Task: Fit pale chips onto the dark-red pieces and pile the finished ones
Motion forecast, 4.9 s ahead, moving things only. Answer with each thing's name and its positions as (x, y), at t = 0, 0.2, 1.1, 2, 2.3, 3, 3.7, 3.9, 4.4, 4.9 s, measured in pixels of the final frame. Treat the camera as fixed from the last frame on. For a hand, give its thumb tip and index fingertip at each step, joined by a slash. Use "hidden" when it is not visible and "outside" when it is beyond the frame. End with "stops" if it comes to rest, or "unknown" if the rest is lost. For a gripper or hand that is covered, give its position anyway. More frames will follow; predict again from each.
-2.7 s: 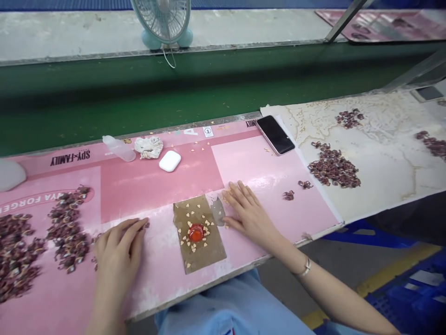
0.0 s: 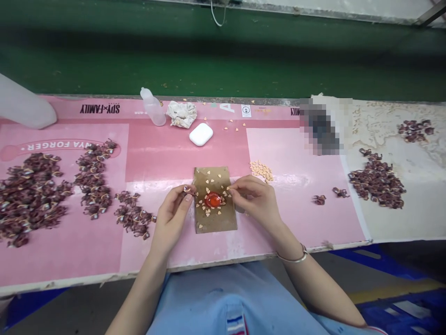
dark-red piece: (188, 190) (188, 190) (188, 193) (194, 225) (204, 223) (195, 248) (193, 246) (197, 235) (295, 204) hidden
pale chip: (229, 189) (228, 184) (221, 196) (219, 218) (221, 221) (218, 238) (205, 241) (205, 233) hidden hidden
left hand: (191, 194)/(191, 191) (192, 193)/(192, 190) (194, 197)/(195, 187) (203, 229)/(202, 214) (207, 230)/(209, 216) (196, 243)/(212, 207) (198, 242)/(213, 204) (197, 234)/(212, 204) (196, 210)/(215, 193) unknown
right hand: (231, 188)/(229, 193) (231, 185)/(229, 189) (226, 195)/(223, 201) (219, 216)/(220, 224) (220, 220)/(221, 225) (223, 229)/(217, 238) (214, 233)/(202, 244) (217, 235)/(204, 227) (282, 212)/(271, 190) (298, 189)/(313, 171)

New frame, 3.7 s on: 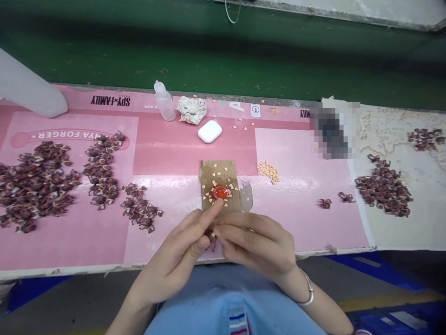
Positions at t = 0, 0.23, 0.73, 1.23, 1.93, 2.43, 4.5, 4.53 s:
small clear squeeze bottle: (164, 102) (164, 102) (164, 102) (164, 102) (186, 184) (215, 185) (154, 100) (154, 100)
dark-red piece: (346, 197) (346, 197) (346, 197) (355, 196) hidden hidden hidden hidden
dark-red piece: (211, 237) (214, 228) (286, 207) hidden hidden hidden hidden hidden
left hand: (208, 237)/(225, 200) (205, 228)/(226, 199) (204, 206)/(230, 188) unknown
right hand: (223, 229)/(212, 239) (228, 230)/(215, 222) (291, 212)/(280, 190) (304, 192)/(320, 174) (345, 178)/(377, 162) (356, 176)/(372, 164) (284, 179)/(278, 181) (284, 179)/(278, 181)

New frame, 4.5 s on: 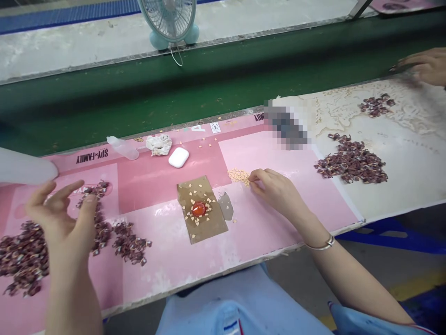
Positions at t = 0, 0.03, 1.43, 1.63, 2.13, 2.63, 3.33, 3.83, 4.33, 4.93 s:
dark-red piece: hidden hidden hidden hidden hidden (151, 250) (167, 257) (177, 255) (304, 176) (302, 173)
pale chip: hidden hidden (205, 216) (205, 211) (204, 211) (199, 217) (177, 254) hidden hidden hidden
right hand: (256, 181)/(252, 184) (257, 181)/(252, 184) (210, 216)/(208, 225) (210, 210)/(211, 219) (209, 209)/(208, 219) (203, 217)/(201, 228) (186, 247)/(170, 255) (182, 260)/(169, 243) (303, 179)/(308, 171) (249, 185)/(247, 188)

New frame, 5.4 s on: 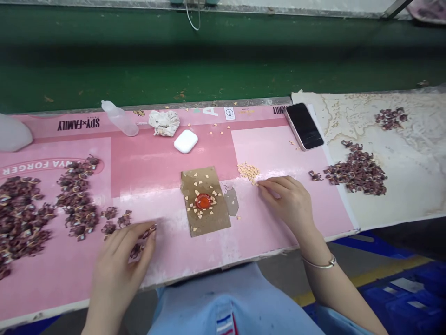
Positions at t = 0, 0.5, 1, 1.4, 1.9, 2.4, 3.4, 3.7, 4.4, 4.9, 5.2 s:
dark-red piece: (148, 232) (157, 233) hidden hidden hidden (180, 233) (181, 242) (180, 246) (191, 251) (202, 270) (250, 203)
pale chip: hidden (255, 183) (246, 194) (199, 243) (199, 240) (210, 200) (190, 238) (186, 242) hidden hidden hidden
left hand: (152, 237)/(152, 230) (161, 238)/(162, 232) (173, 240)/(182, 230) (200, 240)/(206, 249) (195, 239)/(203, 250) (182, 237)/(186, 219) (179, 245)/(181, 245) (181, 247)/(181, 247) (186, 253)/(194, 256) (194, 263)/(204, 272) (153, 226)/(158, 216)
right hand: (263, 184)/(259, 186) (260, 184)/(255, 185) (248, 196)/(243, 198) (203, 247)/(196, 246) (207, 239)/(191, 236) (220, 202)/(204, 202) (200, 233)/(187, 237) (197, 240)/(179, 241) (201, 244)/(192, 248) (208, 280)/(191, 246) (249, 212)/(249, 197)

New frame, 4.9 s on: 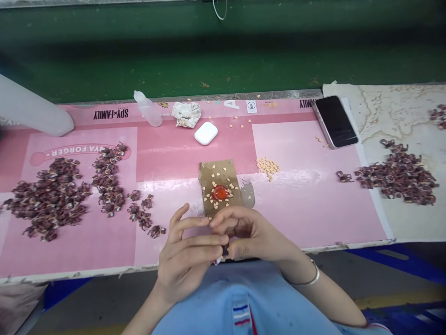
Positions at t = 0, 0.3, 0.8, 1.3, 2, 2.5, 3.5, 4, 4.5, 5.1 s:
dark-red piece: (223, 252) (269, 197) (301, 188) (327, 181) stops
dark-red piece: hidden hidden hidden (161, 204) hidden hidden (189, 221) (201, 221) (201, 223) (244, 211)
pale chip: hidden hidden hidden hidden (241, 217) (218, 234) (226, 191) (211, 221) hidden hidden
left hand: (213, 247)/(222, 256) (173, 211)/(177, 201) (152, 206)/(157, 197) (164, 209)/(164, 205) (211, 230)/(224, 229) (214, 231)/(224, 240) (189, 224)/(193, 222) (199, 223)/(198, 221) (199, 224)/(197, 224) (182, 215)/(185, 205)
right hand: (228, 261)/(211, 230) (267, 206)/(268, 191) (305, 181)/(307, 175) (271, 179)/(268, 180) (245, 208)/(243, 213) (227, 235)/(216, 234) (238, 194)/(220, 191) (217, 220)/(205, 219) (211, 225)/(199, 222) (249, 213)/(242, 204)

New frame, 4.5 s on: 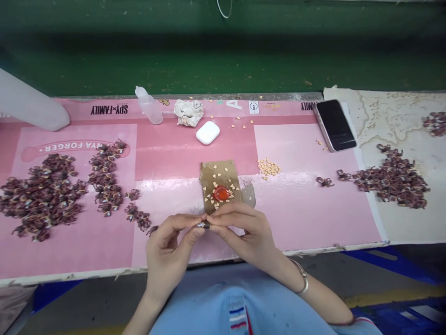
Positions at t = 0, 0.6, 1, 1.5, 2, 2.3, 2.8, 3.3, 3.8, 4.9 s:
dark-red piece: (205, 224) (246, 213) (331, 177) stops
dark-red piece: (133, 195) (133, 195) (139, 196) (157, 206) (185, 221) (205, 232) (211, 224) (209, 220) (203, 219) (212, 231)
pale chip: hidden hidden hidden hidden hidden (277, 188) (227, 226) (236, 199) (229, 191) (218, 233)
left hand: (202, 226)/(199, 225) (183, 215)/(186, 205) (140, 200)/(143, 194) (142, 202)/(143, 200) (158, 220)/(164, 212) (214, 225)/(227, 229) (226, 219)/(223, 227) (214, 221)/(221, 208) (203, 219)/(206, 215) (212, 223)/(212, 215)
right hand: (214, 226)/(202, 224) (252, 215)/(244, 205) (325, 188)/(325, 183) (282, 170)/(278, 172) (282, 172)/(277, 174) (276, 192)/(271, 192) (236, 228)/(226, 224) (240, 203)/(231, 201) (234, 195)/(224, 192) (226, 233)/(211, 233)

